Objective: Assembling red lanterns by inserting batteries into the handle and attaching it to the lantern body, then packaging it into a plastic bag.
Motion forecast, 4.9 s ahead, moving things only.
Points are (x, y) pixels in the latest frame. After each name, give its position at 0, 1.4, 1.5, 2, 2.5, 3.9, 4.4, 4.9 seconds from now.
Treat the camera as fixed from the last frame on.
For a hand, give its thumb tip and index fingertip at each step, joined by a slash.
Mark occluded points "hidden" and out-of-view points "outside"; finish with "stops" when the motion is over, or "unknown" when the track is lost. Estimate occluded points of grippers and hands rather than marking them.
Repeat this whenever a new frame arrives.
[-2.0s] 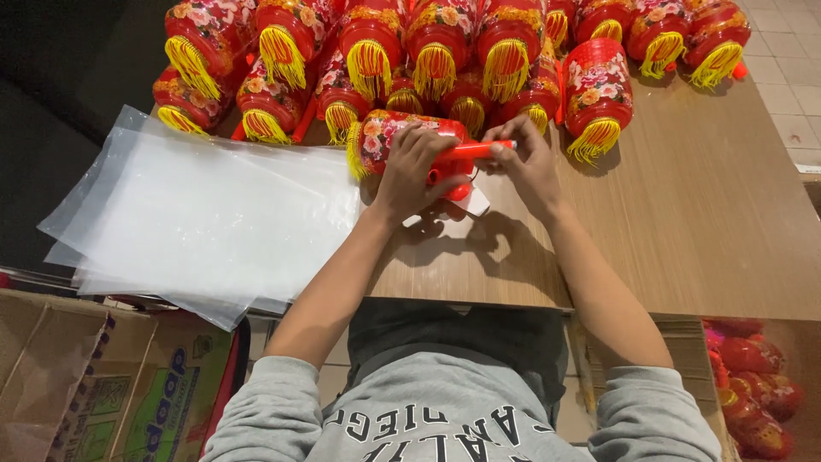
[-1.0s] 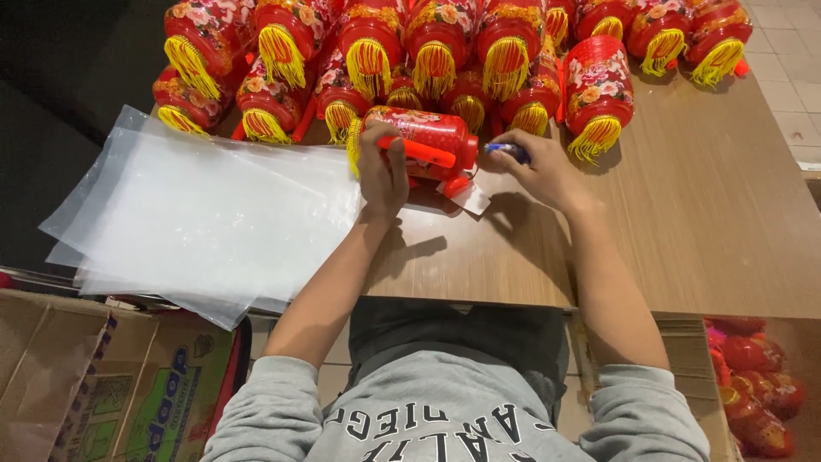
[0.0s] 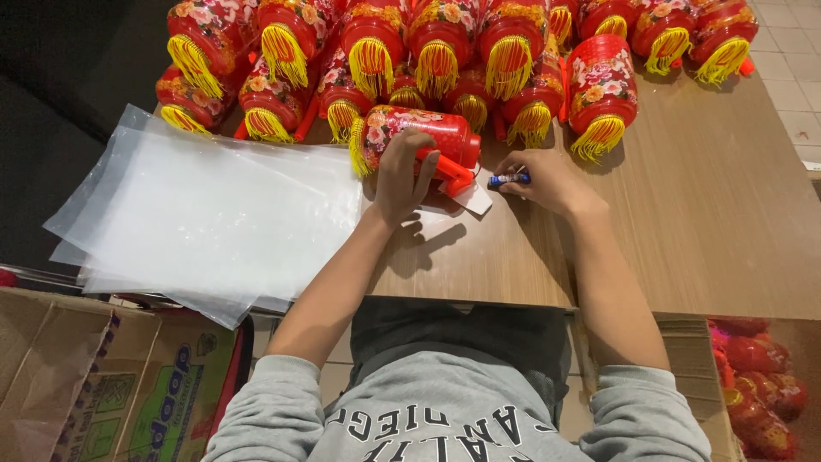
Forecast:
red plastic handle tube: (444, 164) (445, 168) (446, 167) (449, 165) (448, 154) (460, 148) (470, 153) (461, 179)
blue and white battery: (508, 178) (511, 204) (511, 204) (511, 196) (497, 168) (490, 176) stops
blue and white battery: (516, 180) (547, 240) (544, 237) (505, 205) (495, 176) (499, 181) stops
left hand: (437, 153)/(436, 145) (440, 156)/(438, 148) (439, 152)/(436, 149) (447, 154)/(443, 147) (442, 151)/(433, 143) (460, 157)/(439, 152) (463, 166)/(441, 162) (421, 152)/(437, 148)
right hand: (503, 191)/(501, 173) (530, 201)/(534, 180) (555, 239)/(547, 203) (503, 218)/(503, 190) (494, 180)/(499, 163) (481, 167)/(508, 151) (499, 155)/(495, 133) (446, 186)/(448, 176)

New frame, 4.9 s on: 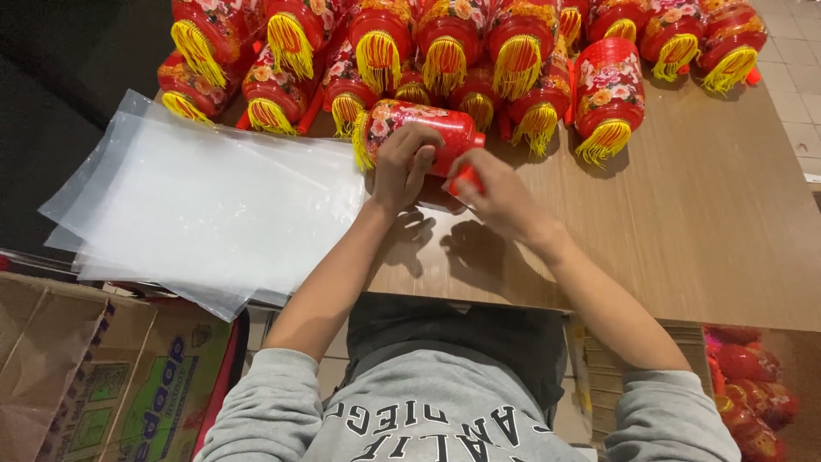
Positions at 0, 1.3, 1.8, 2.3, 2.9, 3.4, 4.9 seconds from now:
red plastic handle tube: (467, 180) (532, 153) (532, 157) (519, 155) (503, 161) stops
round red handle cap: hidden (493, 157) (475, 153) (474, 160) stops
left hand: (429, 151)/(444, 147) (468, 163)/(486, 147) (468, 166)/(464, 153) (456, 152)/(463, 135) (472, 163)/(477, 140) stops
right hand: (452, 186)/(454, 175) (504, 146)/(502, 144) (532, 142)/(523, 129) (503, 153)/(510, 137) (492, 160)/(492, 152) (488, 164)/(489, 151) (485, 164)/(491, 146)

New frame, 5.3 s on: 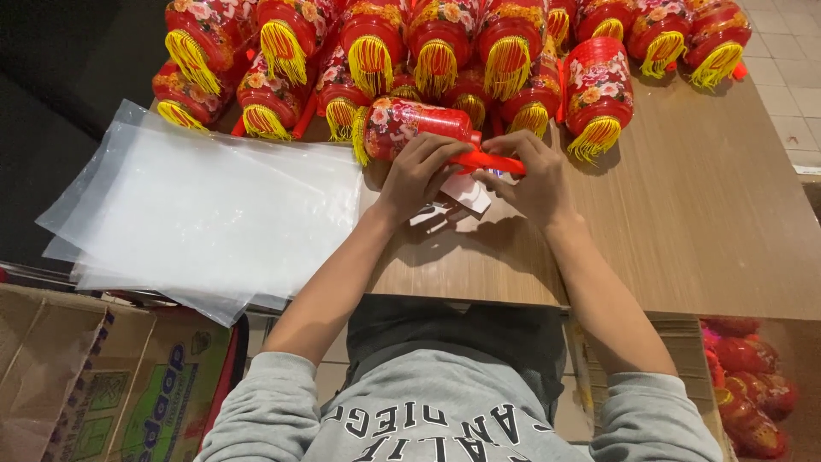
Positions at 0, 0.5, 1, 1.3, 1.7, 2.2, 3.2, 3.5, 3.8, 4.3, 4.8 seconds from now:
red floral lantern with yellow tassel: (418, 128) (418, 128) (418, 128) (418, 128) (418, 128) (418, 128) (418, 128) (418, 128) (419, 135) (419, 178) (402, 195)
red plastic handle tube: (493, 160) (495, 159) (494, 159) (497, 158) (498, 159) (497, 160) (494, 161) (497, 159) (508, 137) (466, 179) (455, 201)
round red handle cap: (462, 158) (462, 158) (461, 159) (462, 160) (461, 159) (461, 160) (461, 160) (464, 160) (469, 137) hidden hidden
left hand: (462, 163)/(471, 146) (461, 161)/(469, 144) (461, 160)/(465, 141) (461, 160)/(465, 140) (459, 160)/(463, 140) (459, 160)/(464, 141) (465, 163)/(468, 145) (464, 160)/(470, 141) (427, 161)/(448, 108) (435, 152)/(395, 133) (343, 140)/(339, 131)
right hand: (472, 169)/(484, 144) (483, 165)/(499, 148) (486, 162)/(502, 147) (489, 157)/(498, 149) (493, 156)/(500, 156) (491, 160)/(499, 162) (492, 166)/(495, 157) (494, 162)/(494, 151) (542, 134)/(516, 136) (468, 184)/(473, 162) (464, 156)/(476, 141)

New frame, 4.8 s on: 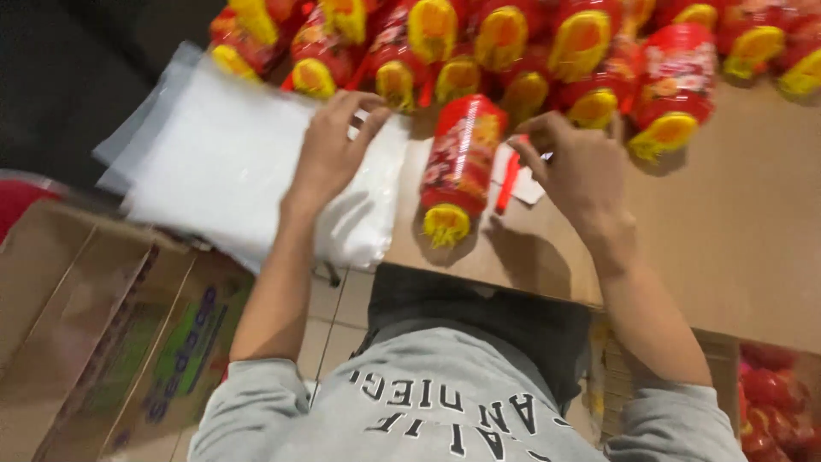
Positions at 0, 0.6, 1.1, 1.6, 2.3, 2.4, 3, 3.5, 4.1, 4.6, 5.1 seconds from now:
red floral lantern with yellow tassel: (462, 160) (462, 160) (462, 160) (386, 150) (423, 140) (424, 139) (424, 136) (415, 136) (429, 107) (429, 135) (422, 154)
red plastic handle tube: (509, 177) (509, 177) (509, 177) (509, 177) (509, 177) (509, 177) (509, 177) (536, 110) (454, 179) (463, 175) (451, 189)
round red handle cap: hidden hidden hidden hidden hidden hidden hidden (529, 47) (503, 89) (487, 103) (475, 107)
clear plastic bag: (263, 167) (329, 131) (271, 165) (268, 189) (378, 219) (383, 211) (406, 207) (401, 203) (425, 181) (427, 162) (440, 147)
left hand: (389, 110)/(385, 101) (343, 162)/(343, 158) (300, 130)/(307, 128) (322, 140)/(321, 137) (423, 130)/(410, 134) (435, 141)/(431, 120) (428, 141)/(425, 111) (425, 144)/(423, 109) (432, 122)/(421, 65) (443, 106)/(426, 48) (446, 80)/(428, 62)
right hand: (510, 140)/(525, 125) (367, 168)/(366, 158) (449, 144)/(499, 75) (458, 113)/(496, 55) (456, 160)/(511, 85) (448, 156)/(509, 95) (495, 138)/(493, 109) (564, 58)/(580, 22) (579, 75)/(551, 86) (494, 126)/(483, 85) (492, 115)/(511, 65)

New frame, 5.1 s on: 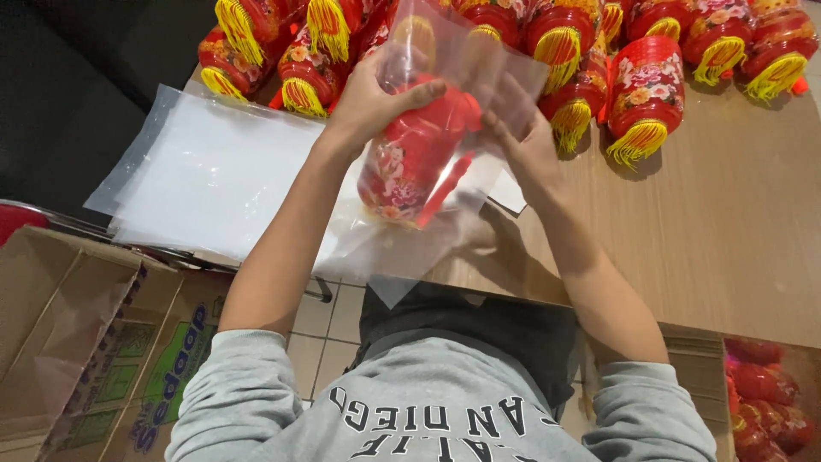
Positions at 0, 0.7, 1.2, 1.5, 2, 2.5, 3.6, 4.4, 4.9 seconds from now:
red floral lantern with yellow tassel: (413, 154) (439, 178) (461, 167) (465, 163) (456, 171) (454, 174) stops
red plastic handle tube: (444, 190) (475, 207) (491, 204) (490, 202) (486, 208) (477, 221) (500, 207) (487, 220) (491, 224)
round red handle cap: (468, 113) (494, 128) (517, 122) (523, 120) (517, 126) (508, 131) (502, 116) (507, 131) hidden
clear plastic bag: (434, 151) (455, 150) (478, 146) (480, 145) (468, 145) (464, 145) (469, 139) (465, 143) (458, 174)
left hand: (439, 87)/(422, 70) (416, 36)/(397, 38) (403, 109)/(400, 105) (409, 87)/(415, 86) (449, 103)/(433, 104) (425, 93)/(419, 91) (420, 91)/(422, 104) (425, 104)/(424, 94) (411, 111)/(423, 93)
right hand: (485, 121)/(503, 73) (543, 76)/(501, 73) (523, 94)/(516, 104) (544, 90)/(520, 77) (514, 93)/(507, 89) (530, 83)/(502, 99) (516, 97)/(518, 75) (513, 111)/(510, 88) (528, 121)/(533, 112)

